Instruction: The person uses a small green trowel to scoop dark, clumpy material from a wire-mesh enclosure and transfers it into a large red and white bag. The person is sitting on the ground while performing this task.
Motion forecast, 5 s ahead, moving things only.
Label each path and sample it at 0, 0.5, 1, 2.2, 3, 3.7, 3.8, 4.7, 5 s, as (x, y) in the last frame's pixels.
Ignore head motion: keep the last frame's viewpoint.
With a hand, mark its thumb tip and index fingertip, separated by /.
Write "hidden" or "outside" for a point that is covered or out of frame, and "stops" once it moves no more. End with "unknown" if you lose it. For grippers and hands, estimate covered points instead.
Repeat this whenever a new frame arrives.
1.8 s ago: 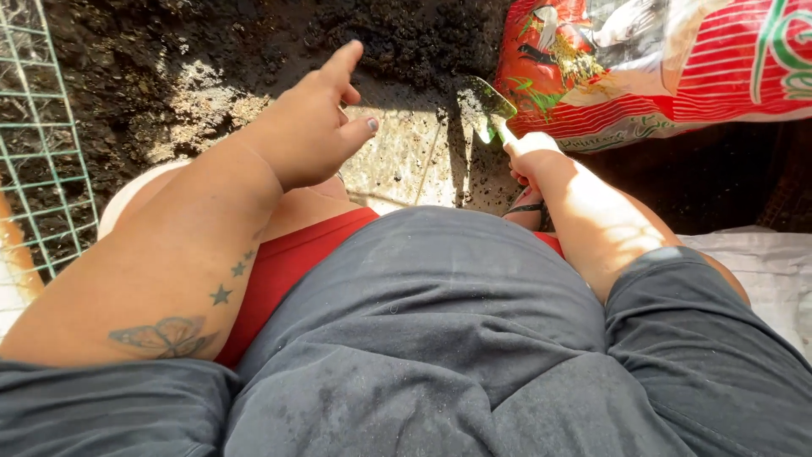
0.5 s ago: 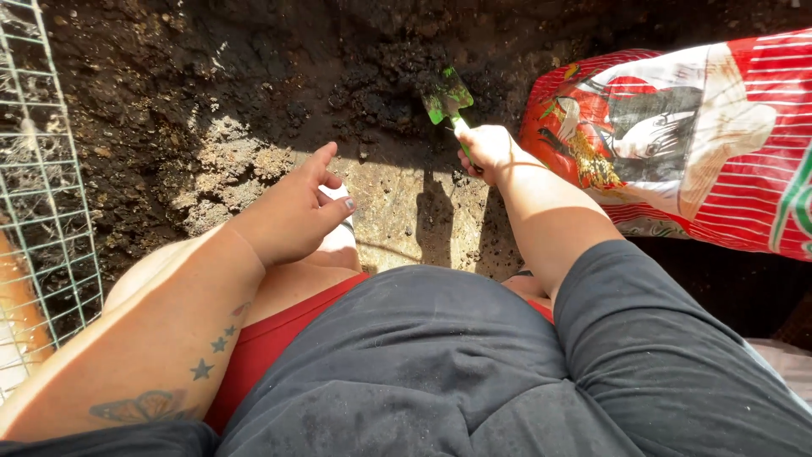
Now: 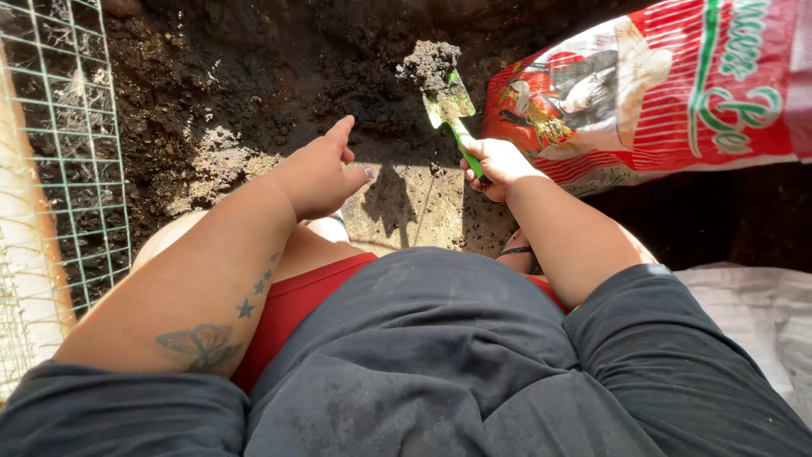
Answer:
small green trowel: (453, 119) (482, 145) (490, 161) (491, 166) (571, 154) (791, 142) outside (513, 119) (471, 148)
left hand: (365, 174)/(345, 126) (374, 179)/(361, 129) (370, 181)/(363, 144) (385, 188)/(379, 137) (381, 193)/(372, 146) (378, 196)/(369, 160) (377, 197)/(369, 160) (374, 204)/(366, 167) (369, 191)/(358, 156)
right hand: (464, 139)/(467, 149) (494, 166)/(495, 180) (502, 186)/(502, 195) (505, 188)/(501, 196) (578, 183)/(576, 187) (761, 184)/(757, 179) (781, 182)/(778, 172) (516, 157)/(510, 143) (485, 180)/(486, 185)

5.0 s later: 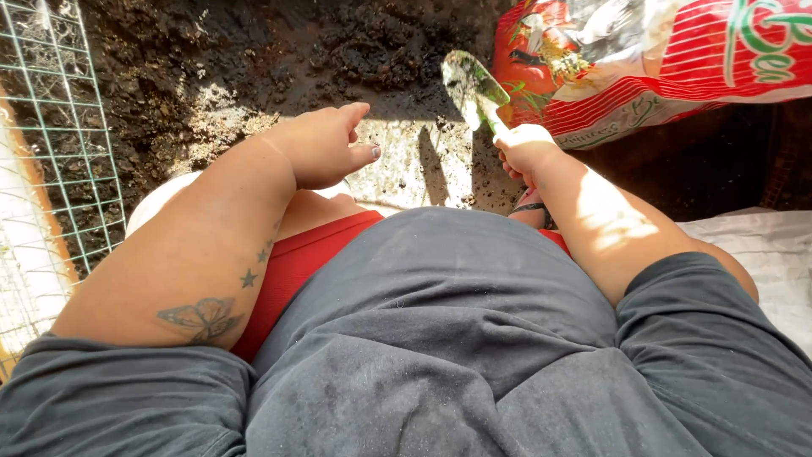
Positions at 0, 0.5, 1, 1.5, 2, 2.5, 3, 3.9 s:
small green trowel: (483, 103) (457, 105) (453, 109) (422, 43) (440, 48) (473, 77) (523, 106) outside
left hand: (372, 152)/(358, 112) (356, 115)/(326, 51) (341, 115)/(314, 60) (343, 124)/(320, 70) (359, 128)/(329, 78) (374, 124)/(346, 67) (385, 127)/(360, 60) (375, 128)/(358, 59)
right hand: (499, 138)/(500, 144) (477, 139)/(481, 152) (470, 139)/(472, 152) (434, 75)/(432, 91) (455, 83)/(456, 97) (489, 118)/(486, 123) (531, 145)/(525, 140) outside

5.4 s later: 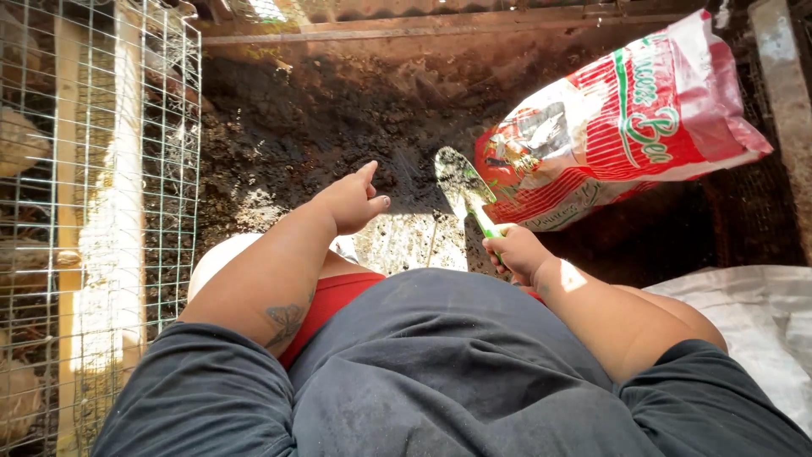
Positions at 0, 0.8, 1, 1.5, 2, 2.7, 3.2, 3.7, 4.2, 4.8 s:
small green trowel: (472, 199) (462, 202) (462, 204) (464, 205) (465, 206) (465, 208) (464, 211) (465, 215) stops
left hand: (385, 203)/(371, 169) (408, 200)/(378, 180) (411, 210)/(386, 187) (413, 213)/(388, 188) (415, 215)/(395, 193) (416, 217)/(400, 198) (416, 218)/(403, 199) (415, 219)/(402, 198) stops
right hand: (486, 244)/(487, 244) (481, 250)/(486, 252) (481, 253)/(487, 255) (482, 249)/(485, 252) (483, 250)/(486, 250) (485, 252)/(488, 254) (484, 254)/(486, 249) (486, 256)/(489, 249) stops

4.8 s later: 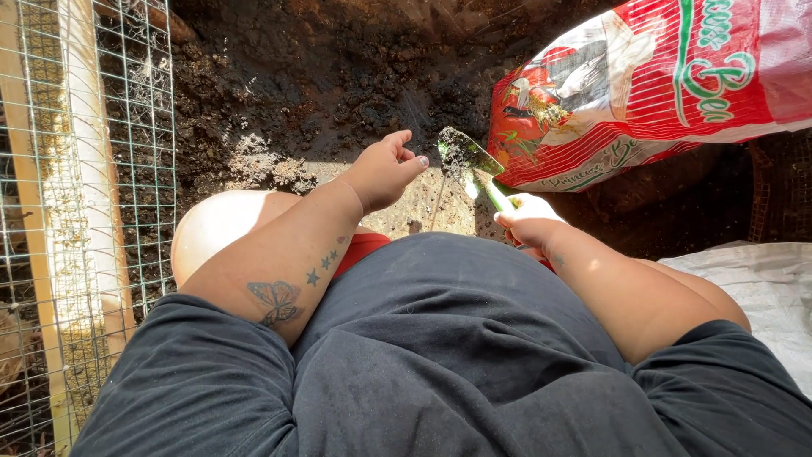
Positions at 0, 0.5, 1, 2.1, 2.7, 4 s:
small green trowel: (480, 171) (479, 169) (481, 169) (466, 101) (400, 22) (406, 104)
left hand: (428, 167)/(411, 138) (426, 169)/(413, 144) (430, 174)/(416, 145) (370, 74)/(337, 55) (371, 77)/(344, 63) (384, 88)/(351, 60)
right hand: (498, 218)/(505, 210) (497, 219)/(504, 218) (498, 216)/(502, 207) (483, 138)/(483, 123) (449, 60)/(414, 34) (436, 135)/(427, 119)

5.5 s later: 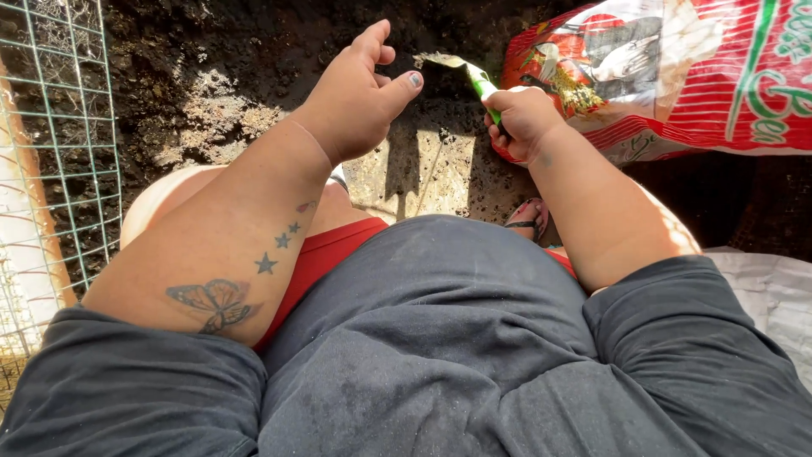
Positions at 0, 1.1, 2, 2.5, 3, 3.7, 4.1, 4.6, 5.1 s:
small green trowel: (472, 75) (440, 105) (494, 117) (496, 81) (456, 40) (471, 41) (519, 72) (550, 110) outside
left hand: (409, 84)/(385, 29) (407, 85)/(388, 38) (408, 94)/(389, 48) (390, 81)/(373, 39) (376, 71)/(360, 42) (405, 61)/(354, 14) (441, 90)/(395, 14) (469, 127)/(440, 30) (455, 128)/(430, 32)
right hand: (492, 99)/(491, 103) (463, 135)/(472, 132) (508, 161)/(500, 142) (501, 127)/(508, 120) (477, 93)/(471, 87) (486, 103)/(485, 78) (527, 137)/(529, 131) (549, 173)/(549, 154) (799, 198)/(811, 175)

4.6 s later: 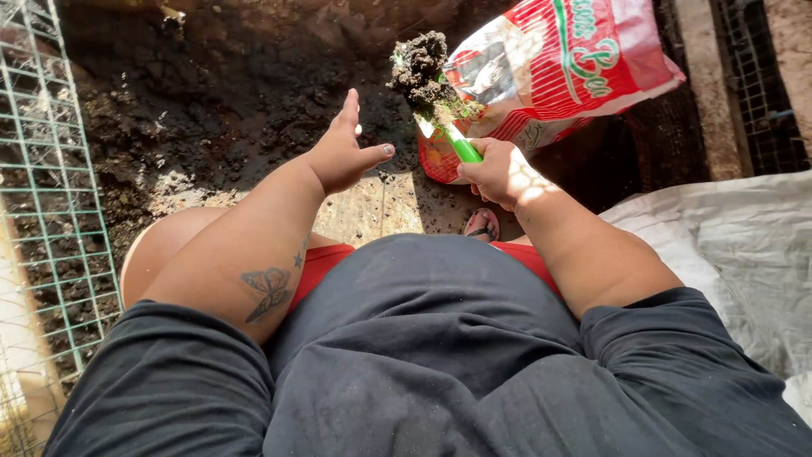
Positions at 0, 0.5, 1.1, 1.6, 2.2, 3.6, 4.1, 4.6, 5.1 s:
small green trowel: (445, 124) (641, 74) (683, 81) (679, 81) (685, 89) (443, 141) (427, 151) stops
left hand: (389, 149)/(351, 95) (380, 153)/(344, 98) (373, 151)/(345, 97) (375, 153)/(351, 100) (376, 152)/(355, 103) (343, 124)/(311, 127) (361, 161)/(332, 143) (373, 187)/(344, 160) (382, 216)/(358, 177)
right hand: (462, 167)/(459, 156) (624, 124)/(626, 109) (673, 125)/(698, 102) (691, 122)/(689, 100) (692, 134)/(707, 106) (452, 195)/(456, 188) (450, 201)/(454, 198) (451, 203)/(457, 203) (452, 204)/(457, 205)

